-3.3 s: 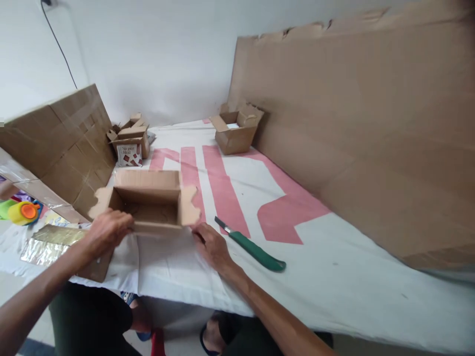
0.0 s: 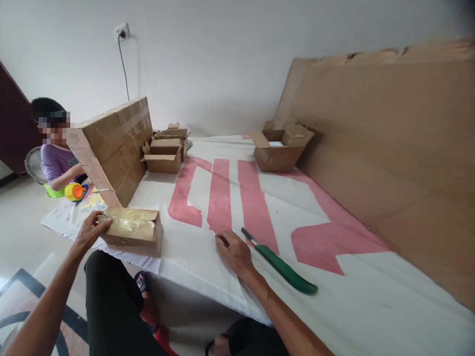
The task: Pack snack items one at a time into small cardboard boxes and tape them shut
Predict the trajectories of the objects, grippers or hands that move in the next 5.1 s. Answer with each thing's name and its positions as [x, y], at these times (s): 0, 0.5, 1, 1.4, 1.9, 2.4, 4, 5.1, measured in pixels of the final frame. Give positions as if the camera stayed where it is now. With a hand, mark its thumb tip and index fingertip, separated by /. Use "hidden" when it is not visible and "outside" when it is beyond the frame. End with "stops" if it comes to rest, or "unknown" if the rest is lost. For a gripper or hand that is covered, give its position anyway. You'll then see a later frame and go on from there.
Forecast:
small cardboard box with yellowish tape: [132, 230] [187, 237] [182, 241] [180, 240] [180, 242] [180, 245] [178, 246] [181, 239]
green utility knife: [279, 264] [279, 264] [279, 264] [275, 257] [278, 247] [221, 243] [182, 221] hidden
left hand: [113, 217]/[107, 214] [151, 228]/[157, 228] [149, 235]/[151, 226] [151, 237]/[155, 225] [152, 240]/[156, 228] [151, 246]/[155, 234] [151, 240]/[158, 230] [151, 238]/[159, 226]
right hand: [217, 236]/[217, 241] [226, 239]/[216, 235] [222, 244]/[211, 239] [264, 254]/[264, 247] [274, 250]/[275, 252] [209, 244]/[204, 243] [179, 223]/[189, 231] unknown

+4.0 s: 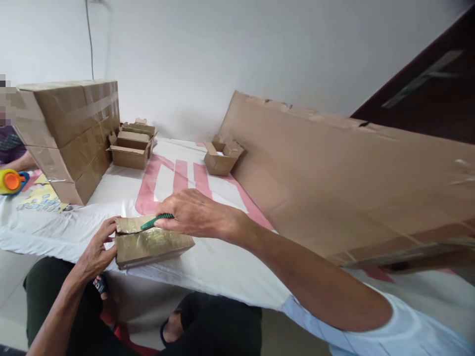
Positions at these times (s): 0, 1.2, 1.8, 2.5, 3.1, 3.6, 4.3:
small cardboard box with yellowish tape: [152, 243] [154, 236] [155, 233] [155, 242] [155, 249] [155, 248] [156, 253]
green utility knife: [161, 218] hidden [212, 238] [220, 245] stops
left hand: [123, 240]/[130, 229] [122, 238]/[131, 224] [133, 247]/[126, 209] [133, 255]/[130, 210] [141, 258]/[132, 212] [141, 259]/[128, 213] [134, 247]/[127, 213]

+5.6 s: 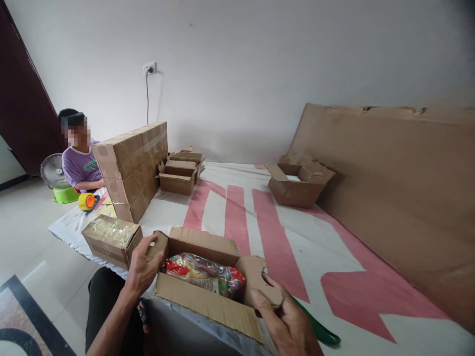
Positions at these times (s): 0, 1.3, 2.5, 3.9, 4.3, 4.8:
small cardboard box with yellowish tape: [208, 284] [205, 274] [199, 280] [200, 272] stops
red rice cracker bag: [205, 275] [205, 275] [194, 234] [201, 215] [200, 215] [196, 210]
left hand: [159, 252]/[160, 238] [176, 260]/[173, 261] [159, 224]/[155, 233] [185, 230]/[180, 221] [184, 229]/[181, 221] [182, 226]/[179, 218]
right hand: [255, 288]/[257, 273] [260, 283]/[252, 270] [233, 281]/[238, 249] [218, 219]/[213, 216] [216, 218]/[210, 219] [217, 222]/[212, 229]

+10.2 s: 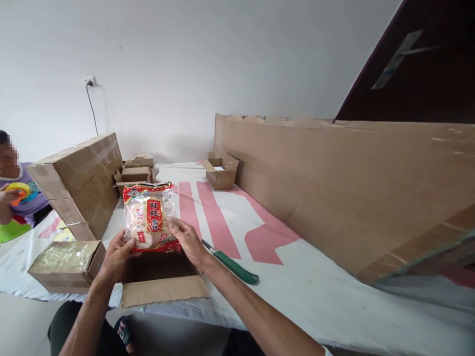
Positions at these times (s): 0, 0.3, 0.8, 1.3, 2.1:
red rice cracker bag: [151, 218] [151, 217] [154, 218] [152, 217] [123, 133]
left hand: [138, 237]/[137, 230] [139, 237]/[137, 230] [142, 242]/[140, 235] [140, 240]/[139, 233] [122, 171]/[113, 166]
right hand: [168, 224]/[162, 223] [168, 223]/[162, 222] [169, 223]/[162, 221] [169, 222]/[161, 222] [184, 197]/[179, 189]

